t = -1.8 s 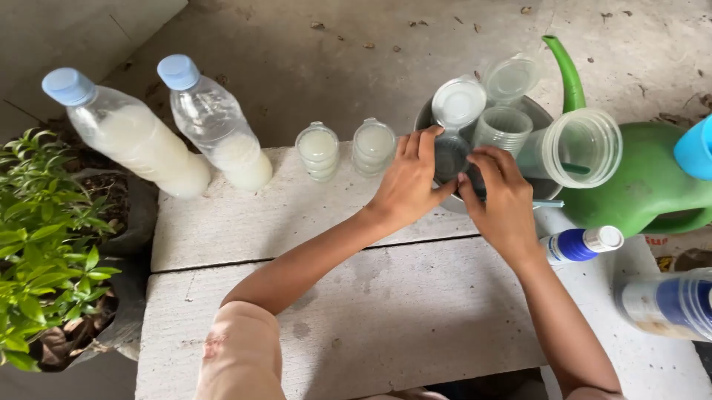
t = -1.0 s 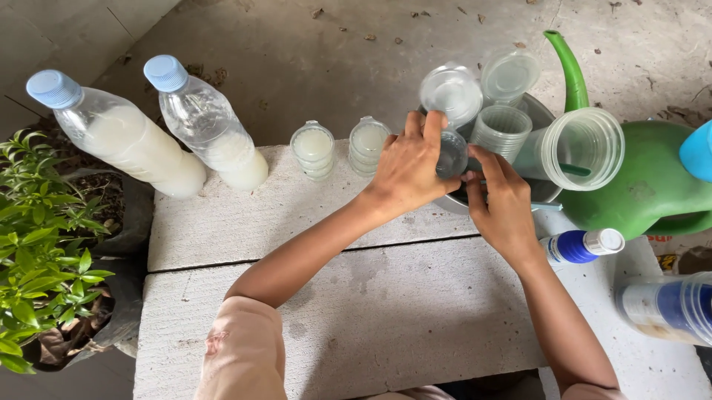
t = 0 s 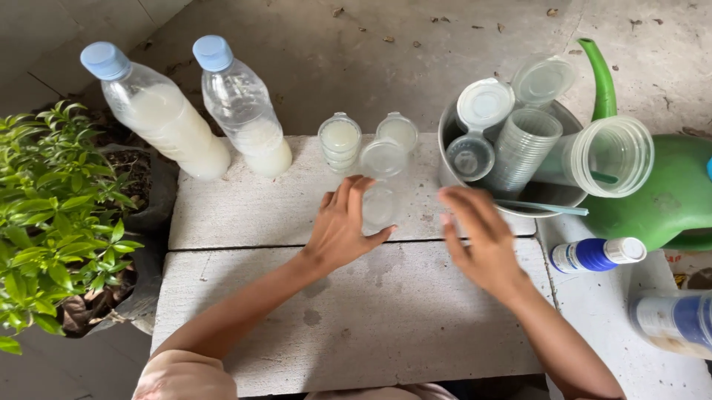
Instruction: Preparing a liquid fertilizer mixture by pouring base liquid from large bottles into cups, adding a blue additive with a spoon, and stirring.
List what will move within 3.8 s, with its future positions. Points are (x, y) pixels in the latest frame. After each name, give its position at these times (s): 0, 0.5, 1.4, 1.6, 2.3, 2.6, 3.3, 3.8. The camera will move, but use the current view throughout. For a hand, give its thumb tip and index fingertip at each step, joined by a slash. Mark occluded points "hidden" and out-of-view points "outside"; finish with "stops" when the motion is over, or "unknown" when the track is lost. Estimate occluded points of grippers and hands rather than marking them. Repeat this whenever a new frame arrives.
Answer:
small clear cup with hinged lid: (378, 207) (350, 221) (357, 220) (368, 218) (469, 155) (464, 148) stops
left hand: (388, 229)/(372, 181) (368, 251)/(341, 203) (356, 240)/(344, 208) (360, 239)/(349, 207) (372, 238)/(367, 207) (376, 240)/(372, 208) (531, 199)/(537, 150) (578, 197)/(638, 103)
right hand: (446, 215)/(436, 196) (375, 222)/(369, 207) (353, 240)/(371, 217) (359, 240)/(379, 216) (451, 173)/(485, 144) (460, 171)/(490, 146) (599, 168)/(607, 154) (590, 179)/(611, 176)

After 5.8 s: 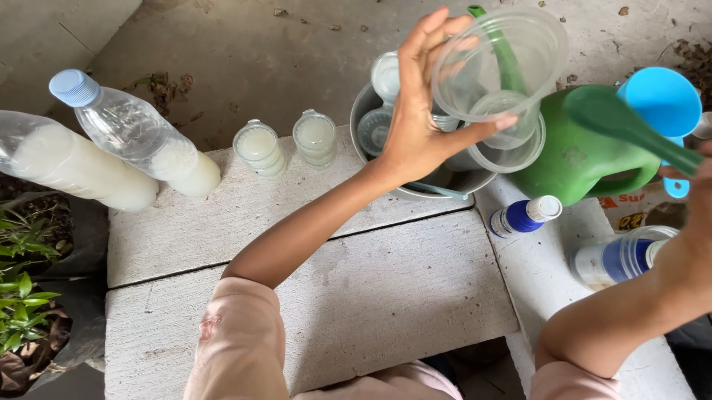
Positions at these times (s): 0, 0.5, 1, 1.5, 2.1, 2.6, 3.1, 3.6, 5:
large clear plastic cup: (500, 76) (390, 80) (267, 216) (263, 224) (259, 226) (188, 253) (188, 253) (188, 253) (307, 215)
green plastic spoon: (623, 122) (498, 154) stops
clear plastic bottle: (141, 139) (141, 139) (141, 139) (141, 139) (156, 154) (163, 196) (194, 246) (226, 239) (214, 224)
light blue bottle cap: (73, 87) (73, 87) (73, 87) (73, 87) (112, 107) (80, 146) (160, 228) (202, 198) hidden
left hand: (507, 126)/(442, 16) (406, 136)/(318, 32) (303, 238)/(240, 177) (299, 251)/(245, 194) (297, 264)/(250, 203) (216, 238)/(123, 188) (221, 285)/(179, 224) (227, 289)/(183, 227) (202, 249)/(167, 208)
right hand: (710, 157)/(698, 147) (551, 121)/(550, 118) (378, 198)/(377, 196) (155, 126)/(144, 86) (107, 123)/(120, 106) (57, 156)/(98, 134) (177, 249)/(160, 214) (223, 199)/(207, 206) (291, 248)/(311, 192)

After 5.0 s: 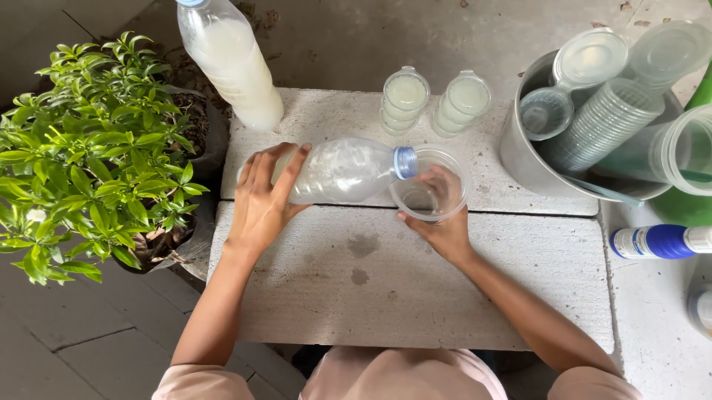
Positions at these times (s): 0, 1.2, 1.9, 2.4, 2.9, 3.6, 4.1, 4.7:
large clear plastic cup: (427, 187) (432, 184) (435, 183) (437, 184) (438, 184) (440, 188) (443, 192) (440, 185)
clear plastic bottle: (332, 172) (316, 157) (314, 150) (314, 142) (316, 136) (338, 101) (346, 100) (329, 122)
left hand: (313, 194)/(308, 145) (260, 136)/(327, 126) (267, 130)/(339, 123) (281, 124)/(347, 122) (296, 116)/(367, 117) (346, 106)/(427, 106) (349, 103)/(432, 107) (303, 99)/(382, 102)
right hand: (394, 215)/(430, 164) (401, 213)/(433, 166) (403, 210)/(433, 165) (404, 210)/(436, 165) (406, 209)/(439, 167) (407, 211)/(444, 163) (418, 223)/(442, 160) (451, 204)/(441, 170)

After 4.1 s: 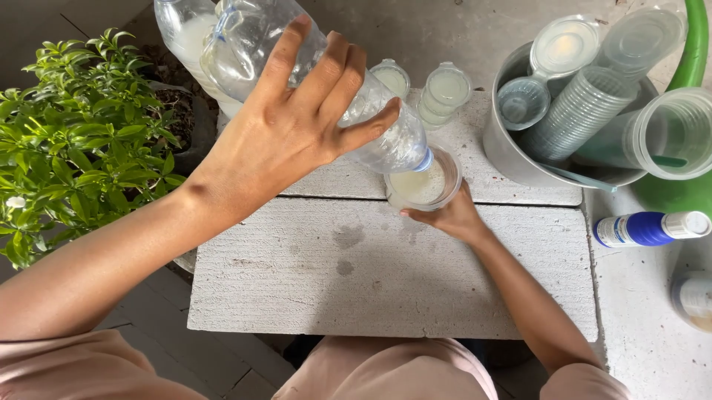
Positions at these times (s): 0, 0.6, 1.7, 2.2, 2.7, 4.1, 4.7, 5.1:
clear plastic bottle: (317, 87) (304, 110) (369, 131) (360, 131) (343, 110) (283, 47) stops
light blue bottle cap: hidden hidden (446, 107) (432, 105) (434, 94) hidden hidden hidden
left hand: (318, 89)/(397, 91) (276, 87)/(351, 87) (340, 177)/(347, 101) (330, 181)/(342, 103) (282, 127)/(326, 81) (331, 94)/(260, 64) (328, 101)/(256, 67) (328, 103)/(255, 68)
right hand: (402, 213)/(425, 151) (437, 196)/(426, 161) (440, 122)/(446, 99) (428, 122)/(429, 84) (435, 67)/(453, 103) (425, 124)/(420, 109) (425, 137)/(417, 122) (429, 141)/(422, 124)

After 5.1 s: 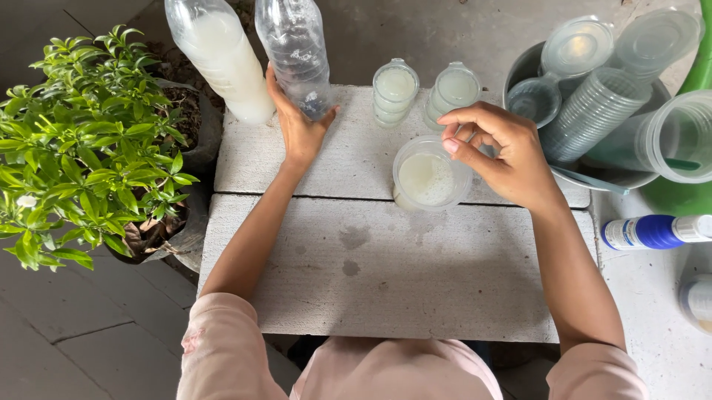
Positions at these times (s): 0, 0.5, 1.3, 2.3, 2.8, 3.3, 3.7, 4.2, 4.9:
green plastic spoon: (682, 164) (682, 164) (590, 251) (519, 256) stops
clear plastic bottle: (294, 51) (293, 49) (272, 17) outside outside outside outside outside outside
stack of large clear cups: (666, 140) (672, 136) (592, 249) (539, 262) stops
short stack of hinged-lid cups: (533, 104) (533, 104) (533, 104) hidden hidden (554, 92) (539, 108) (646, 40) (628, 67)
tall stack of hinged-lid cups: (592, 114) (592, 114) (592, 114) (604, 131) (586, 129) (588, 123) stops
left hand: (340, 103)/(269, 67) (343, 102)/(265, 68) (339, 67)/(251, 43) (633, 159)/(678, 68) (573, 131)/(589, 112) (542, 148)/(542, 106) (510, 135)/(510, 132) (620, 78)/(606, 62) (595, 114)/(580, 87)
right hand: (448, 143)/(441, 126) (631, 176)/outside (572, 302)/(587, 213) outside (708, 108)/outside (690, 102)/outside (706, 98)/outside (694, 100)/outside (690, 105)/outside

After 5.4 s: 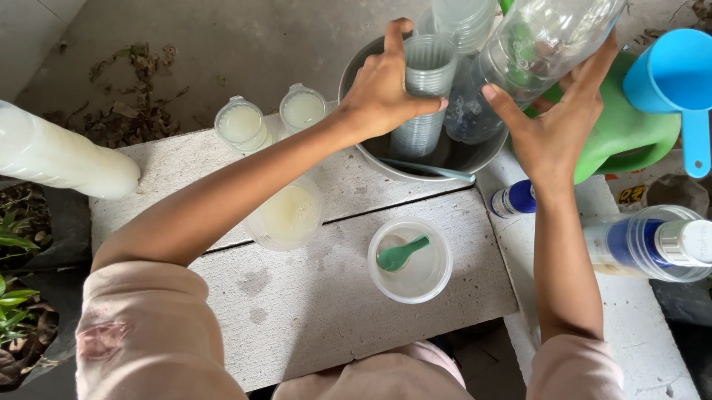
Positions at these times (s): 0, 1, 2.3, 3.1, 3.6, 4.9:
green plastic spoon: (400, 254) (400, 254) (397, 252) (396, 238) (460, 247) hidden
clear plastic bottle: (532, 56) (493, 89) (473, 134) stops
light blue bottle cap: hidden (538, 48) (525, 126) stops
stack of large clear cups: (409, 259) (409, 259) (401, 256) (397, 241) (463, 257) (468, 248)
short stack of hinged-lid cups: (428, 58) (422, 79) (416, 79) stops
tall stack of hinged-lid cups: (421, 111) (413, 109) (405, 115) stops
small blue bottle with white cap: (517, 199) (517, 199) (517, 199) (517, 199) (517, 199) (559, 258)
left hand: (443, 101)/(410, 29) (435, 131)/(409, 40) (175, 193)/(122, 170) (85, 169)/outside (272, 305)/(166, 358) (460, 228)/(455, 224)
right hand: (487, 80)/(609, 25) (458, 114)/(531, 65) (417, 290)/(373, 225) (415, 278)/(368, 212) (469, 295)/(450, 209) (577, 278)/(617, 236)

